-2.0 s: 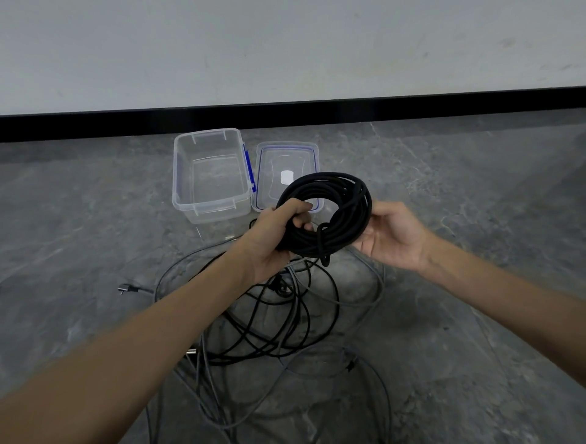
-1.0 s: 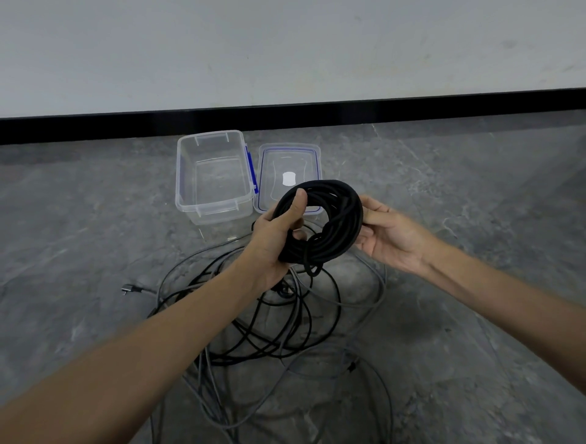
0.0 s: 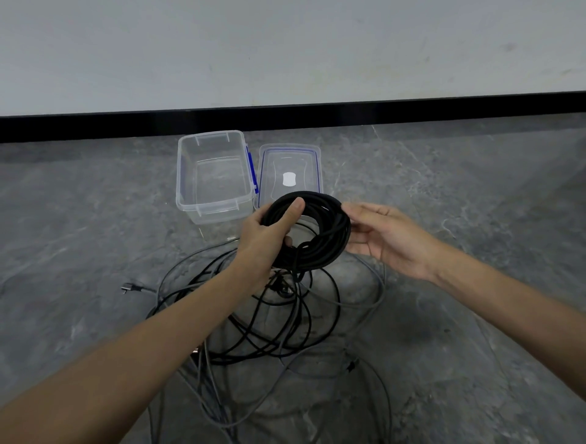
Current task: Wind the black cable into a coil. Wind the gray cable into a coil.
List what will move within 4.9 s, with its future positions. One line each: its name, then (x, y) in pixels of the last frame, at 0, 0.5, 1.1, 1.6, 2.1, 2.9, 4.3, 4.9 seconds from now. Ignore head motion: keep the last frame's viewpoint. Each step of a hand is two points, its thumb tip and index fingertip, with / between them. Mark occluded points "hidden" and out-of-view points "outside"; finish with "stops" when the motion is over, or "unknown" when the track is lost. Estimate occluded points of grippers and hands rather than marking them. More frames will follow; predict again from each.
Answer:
coiled black cable: (306, 230) (302, 232) (303, 232) (304, 229) (313, 225) (379, 218) (375, 235) (375, 235)
gray braided cable: (277, 334) (277, 334) (277, 334) (277, 334) (277, 334) (277, 334) (277, 334) (277, 354)
left hand: (301, 201)/(299, 207) (301, 203)/(301, 206) (299, 205)/(302, 209) (301, 197)/(303, 204) (304, 197)/(306, 203) (365, 221)/(351, 225) (296, 242)/(302, 235) (274, 331)/(281, 330)
right hand: (344, 209)/(326, 213) (346, 230)/(328, 221) (348, 230)/(327, 216) (343, 230)/(334, 211) (338, 211)/(323, 215) (379, 223)/(376, 217) (323, 249)/(322, 247) (306, 430)/(307, 395)

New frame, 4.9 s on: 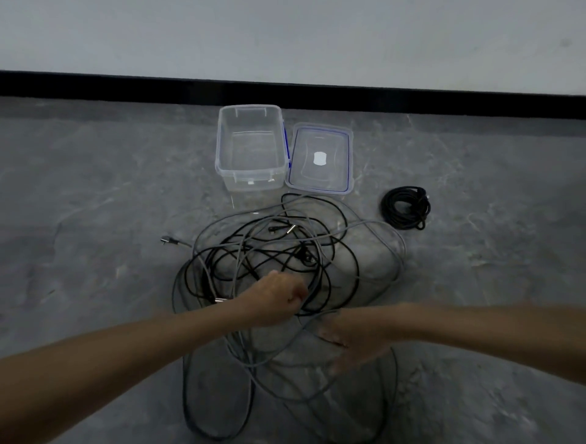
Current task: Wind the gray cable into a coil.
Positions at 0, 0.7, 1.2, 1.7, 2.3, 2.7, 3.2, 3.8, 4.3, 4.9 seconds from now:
gray braided cable: (295, 316) (315, 294) (324, 263) (332, 251) (327, 233) (329, 235) (337, 245) (330, 241) (328, 228) (334, 224)
left hand: (299, 290)/(304, 292) (315, 290)/(300, 309) (313, 295)/(315, 280) (313, 274)/(319, 252) (331, 178)/(343, 181) (345, 176)/(361, 178) (327, 270)/(332, 262) (318, 294)/(311, 294) (331, 233)/(339, 251) (336, 163)/(348, 183)
right hand: (322, 375)/(323, 350) (329, 280)/(342, 287) (371, 201)/(366, 217) (377, 187)/(368, 198) (333, 202)/(330, 217) (320, 249)/(316, 254) (339, 234)/(338, 244) (356, 206)/(348, 208) (352, 195)/(342, 197) (339, 179)/(338, 158)

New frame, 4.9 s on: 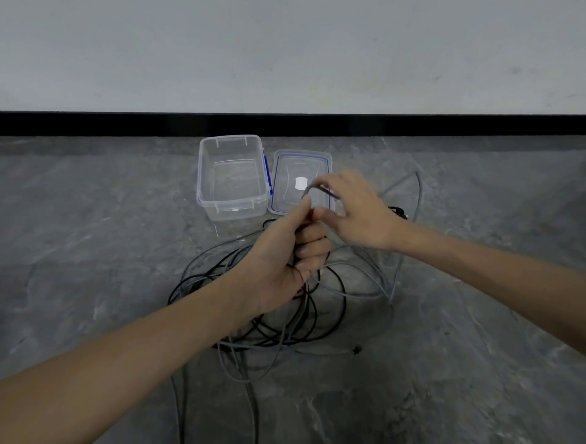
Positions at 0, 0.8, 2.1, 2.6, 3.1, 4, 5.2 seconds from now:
gray braided cable: (316, 252) (294, 242) (313, 189) (308, 204) (326, 198) (293, 176) (299, 181)
left hand: (310, 198)/(321, 217) (294, 190)/(302, 200) (325, 116)/(329, 186) (332, 204)/(307, 241) (346, 153)/(323, 205) (328, 167)/(308, 217) (311, 127)/(308, 166)
right hand: (316, 209)/(315, 188) (297, 249)/(318, 260) (291, 226)/(293, 265) (317, 229)/(331, 261) (347, 152)/(351, 180) (293, 248)/(294, 274) (315, 204)/(320, 215)

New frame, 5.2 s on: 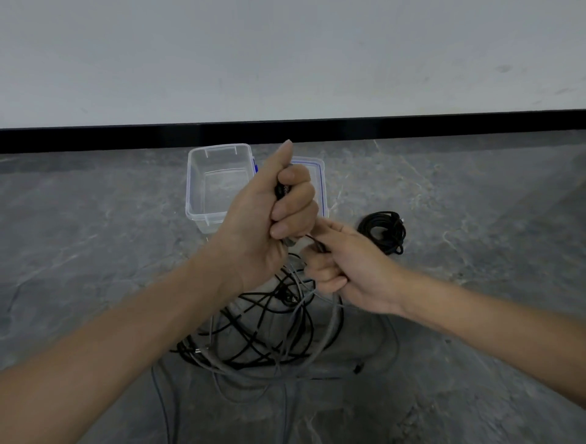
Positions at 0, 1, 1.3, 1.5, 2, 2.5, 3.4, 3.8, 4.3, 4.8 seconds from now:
gray braided cable: (282, 197) (299, 238) (294, 251) (305, 215) (262, 189) (292, 221) (262, 212) (300, 244) (291, 193) (255, 185)
left hand: (291, 140)/(288, 183) (316, 198)/(298, 260) (324, 215)/(299, 259) (313, 179)/(280, 218) (287, 167)/(288, 226) (302, 211)/(322, 214) (312, 236)/(277, 244) (332, 247)/(293, 274) (298, 139)/(281, 186) (275, 163)/(266, 205)
right hand: (302, 218)/(307, 231) (302, 231)/(314, 231) (320, 196)/(325, 202) (321, 208)/(326, 208) unknown

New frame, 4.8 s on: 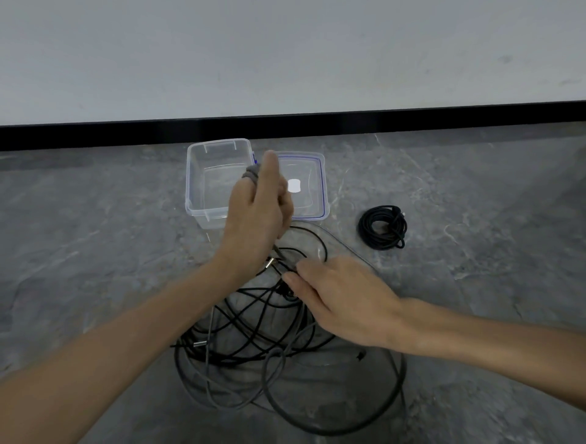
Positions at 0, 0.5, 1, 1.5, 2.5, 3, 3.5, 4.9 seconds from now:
gray braided cable: (255, 179) (303, 227) (297, 241) (314, 261) (263, 171) (292, 217) (295, 245) (294, 194)
left hand: (276, 155)/(267, 198) (333, 207)/(306, 268) (349, 263)/(301, 273) (353, 256)/(324, 278) (290, 139)/(302, 204) (339, 225)/(297, 249) (334, 290)/(290, 274) (326, 149)/(310, 199)
right hand: (287, 272)/(312, 286) (301, 275)/(327, 267) (320, 259)/(336, 257) (329, 221)/(344, 215) (281, 260)/(294, 282) (293, 277)/(318, 291) (355, 330)/(358, 311) (311, 238)/(314, 251)

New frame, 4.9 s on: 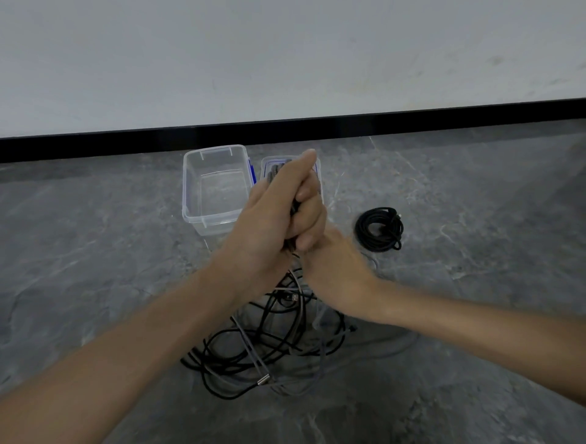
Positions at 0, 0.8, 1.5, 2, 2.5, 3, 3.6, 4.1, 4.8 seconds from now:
gray braided cable: (287, 200) (239, 189) (270, 210) (299, 268) (326, 252) (278, 190) (265, 189) (276, 188) (275, 208)
left hand: (315, 156)/(300, 205) (256, 153)/(253, 197) (304, 200)/(290, 241) (311, 202)/(342, 276) (321, 199)/(300, 241) (261, 132)/(247, 176) (296, 176)/(280, 230) (319, 188)/(309, 205) (333, 253)/(308, 231)
right hand: (306, 243)/(308, 255) (285, 256)/(273, 282) (277, 274)/(290, 307) (297, 244)/(306, 254) (328, 200)/(326, 222) (287, 253)/(289, 279) (274, 264)/(284, 290) (301, 247)/(328, 262) (309, 245)/(310, 249)

